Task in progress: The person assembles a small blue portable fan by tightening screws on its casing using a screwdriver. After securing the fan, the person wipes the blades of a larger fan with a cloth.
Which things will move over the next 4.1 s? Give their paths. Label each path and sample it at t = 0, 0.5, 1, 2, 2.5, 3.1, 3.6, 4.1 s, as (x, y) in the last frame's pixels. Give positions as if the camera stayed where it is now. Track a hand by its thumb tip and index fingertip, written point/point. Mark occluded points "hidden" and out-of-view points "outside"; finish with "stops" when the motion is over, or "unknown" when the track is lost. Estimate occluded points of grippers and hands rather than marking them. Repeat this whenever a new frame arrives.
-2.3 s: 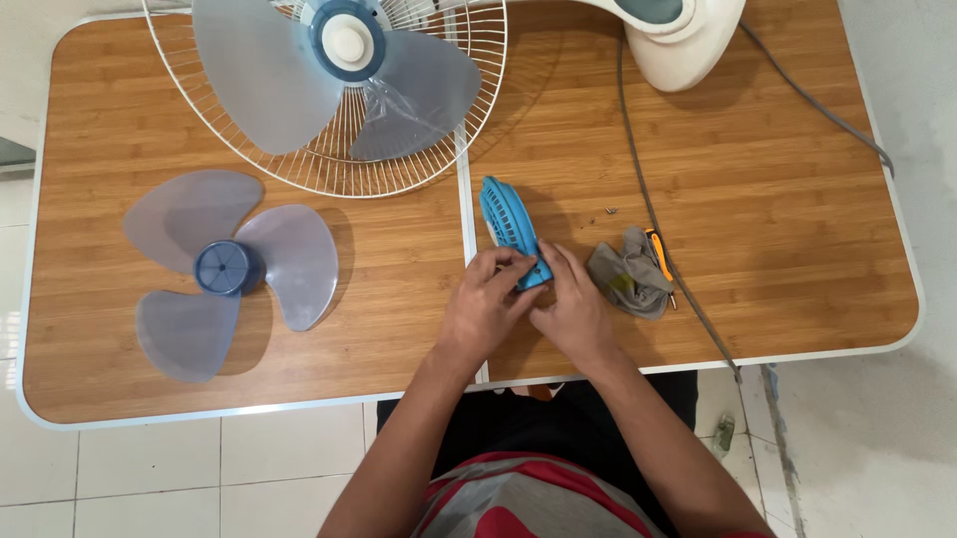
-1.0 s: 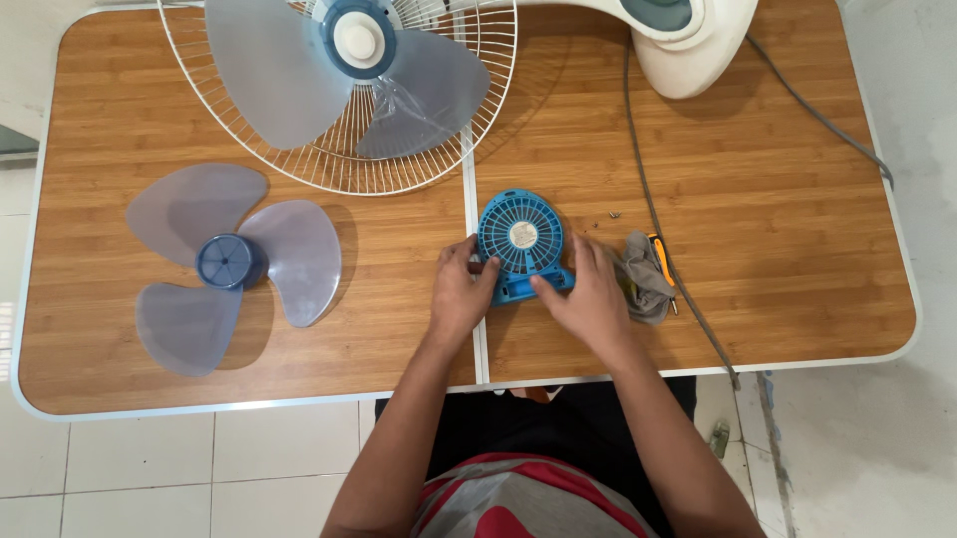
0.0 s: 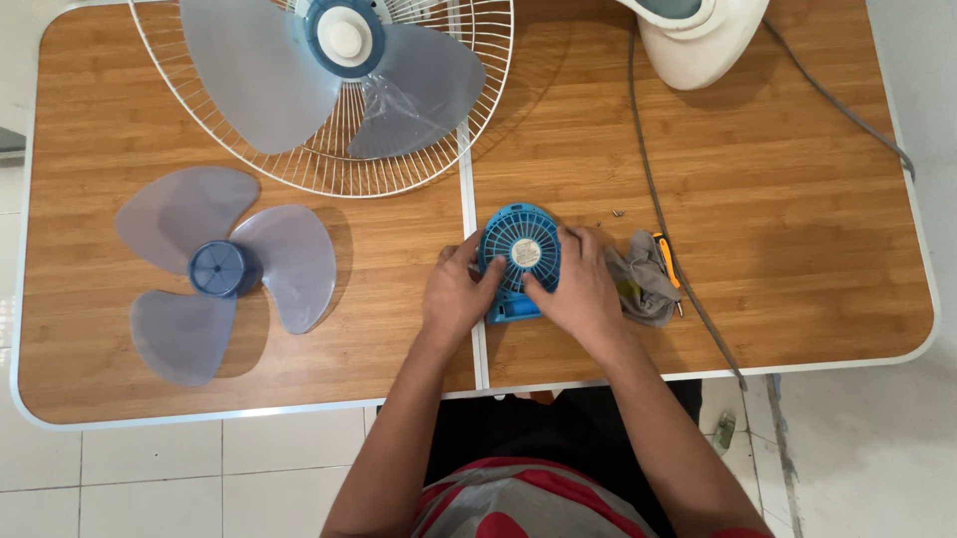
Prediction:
small blue portable fan: (522, 263) (523, 262) (523, 264) (546, 263) (554, 268) (557, 276) stops
tiny metal screw: (618, 212) (618, 212) (618, 212) (618, 212) (624, 205) (593, 220) hidden hidden
left hand: (501, 261)/(479, 232) (497, 255)/(476, 240) (499, 256)/(474, 232) (549, 240)/(518, 218) (557, 244)/(521, 220) (585, 261)/(547, 217) stops
right hand: (527, 280)/(565, 226) (528, 283)/(564, 230) (526, 284)/(566, 232) (630, 222)/(629, 209) (624, 219)/(626, 213) (595, 234)/(590, 228) (587, 226)/(589, 228) (587, 232)/(582, 230)

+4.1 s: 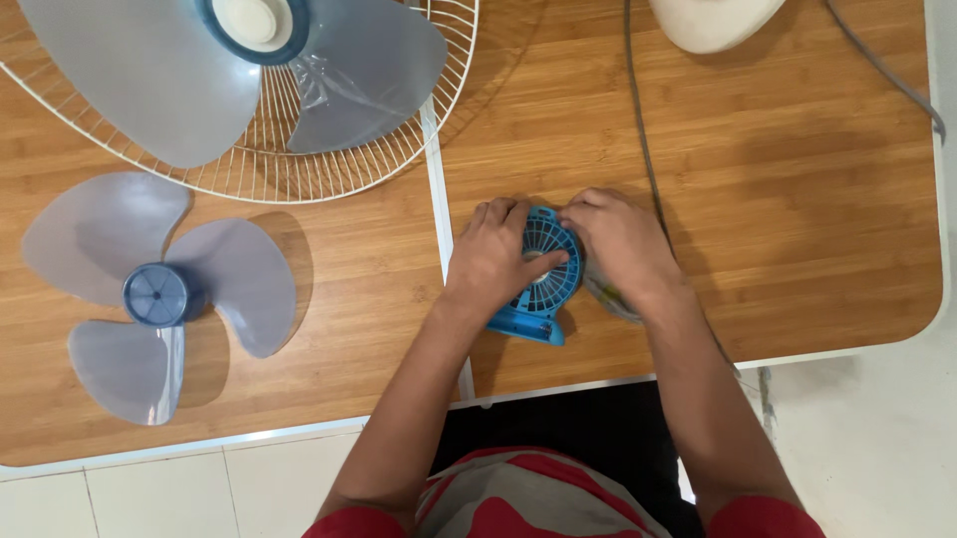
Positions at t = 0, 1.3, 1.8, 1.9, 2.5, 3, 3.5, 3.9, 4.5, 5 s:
small blue portable fan: (535, 275) (528, 279) (526, 277) (527, 274) (520, 266) (522, 267) (520, 265) stops
left hand: (561, 261)/(525, 204) (517, 226)/(496, 212) (506, 231)/(499, 219) (497, 234)/(497, 221) (502, 264)/(471, 268) (497, 267)/(474, 265) (490, 270)/(477, 238) (489, 265)/(473, 234) (487, 265)/(476, 235) (493, 259)/(473, 234)
right hand: (569, 225)/(564, 220) (543, 271)/(571, 230) (539, 269)/(568, 229) (528, 278)/(572, 223) (505, 297)/(561, 225) (521, 280)/(553, 226) (490, 344)/(534, 229) (495, 328)/(539, 232) stops

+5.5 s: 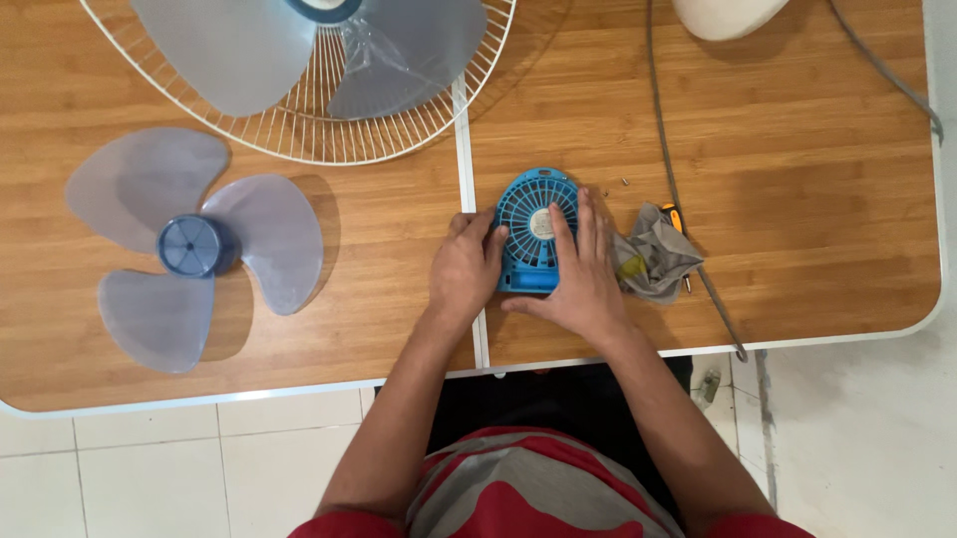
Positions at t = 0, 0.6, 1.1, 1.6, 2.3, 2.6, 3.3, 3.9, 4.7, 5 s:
small blue portable fan: (537, 233) (557, 227) (561, 241) (549, 256) (541, 259) stops
orange and black screwdriver: (676, 230) (694, 223) (697, 219) (705, 190) (602, 197) (595, 199) (586, 189) (577, 184) stops
left hand: (503, 228)/(495, 210) (590, 225)/(528, 162) (594, 245)/(535, 175) (582, 258)/(534, 190) (570, 260)/(522, 194) (570, 259)/(524, 194) (570, 262)/(524, 197) (568, 260)/(533, 197) stops
right hand: (507, 310)/(557, 203) (678, 234)/(697, 200) (669, 232)/(691, 205) (686, 185)/(693, 174) (588, 199)/(602, 185) (582, 199)/(597, 184) (573, 195)/(606, 155) (580, 191)/(595, 163) (564, 186)/(597, 170) (571, 197)/(564, 145)

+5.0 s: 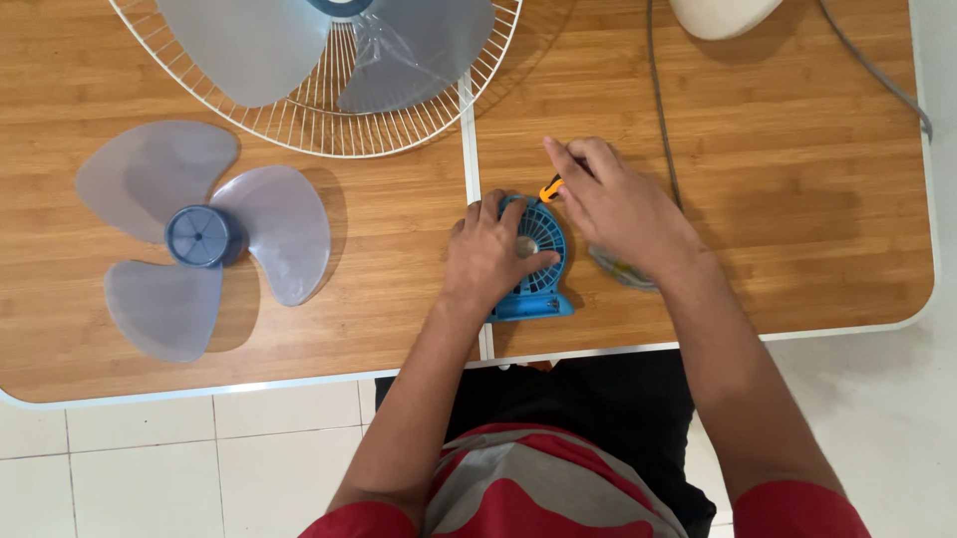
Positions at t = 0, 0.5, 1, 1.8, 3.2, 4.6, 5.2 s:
left hand: (553, 262)/(521, 201) (551, 263)/(505, 193) (552, 266)/(509, 194) (554, 263)/(511, 191) (555, 264)/(504, 193) stops
right hand: (557, 199)/(549, 148) (566, 180)/(578, 158) (537, 190)/(570, 177) (551, 195)/(565, 163) (547, 192)/(548, 159) (542, 209)/(537, 161) (539, 192)/(575, 175)

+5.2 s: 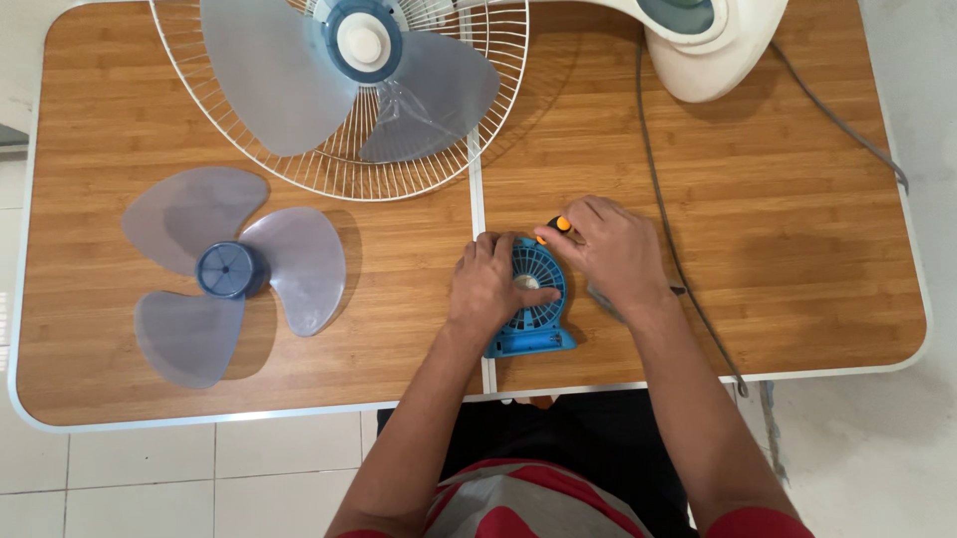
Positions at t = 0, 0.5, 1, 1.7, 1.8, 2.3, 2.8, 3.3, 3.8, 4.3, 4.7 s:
right hand: (539, 233)/(571, 218) (542, 248)/(532, 203) (535, 232)/(557, 193) (543, 244)/(553, 216) (543, 238)/(553, 209) (541, 249)/(534, 216) (551, 234)/(555, 181) (536, 239)/(561, 216) (560, 242)/(547, 202) (542, 217)/(565, 206) (547, 233)/(540, 197)

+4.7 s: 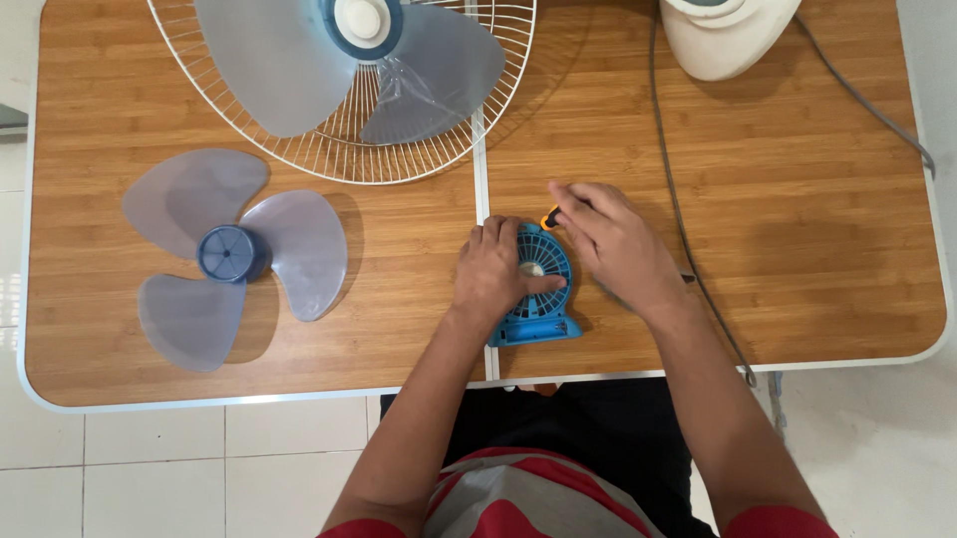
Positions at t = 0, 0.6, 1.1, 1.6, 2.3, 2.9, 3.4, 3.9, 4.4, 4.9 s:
right hand: (557, 222)/(551, 184) (557, 214)/(558, 171) (553, 223)/(572, 197) (568, 217)/(565, 167) (555, 206)/(586, 189) (568, 214)/(565, 182) (559, 216)/(570, 169) (551, 233)/(558, 204) (567, 217)/(570, 178) (545, 224)/(554, 196)

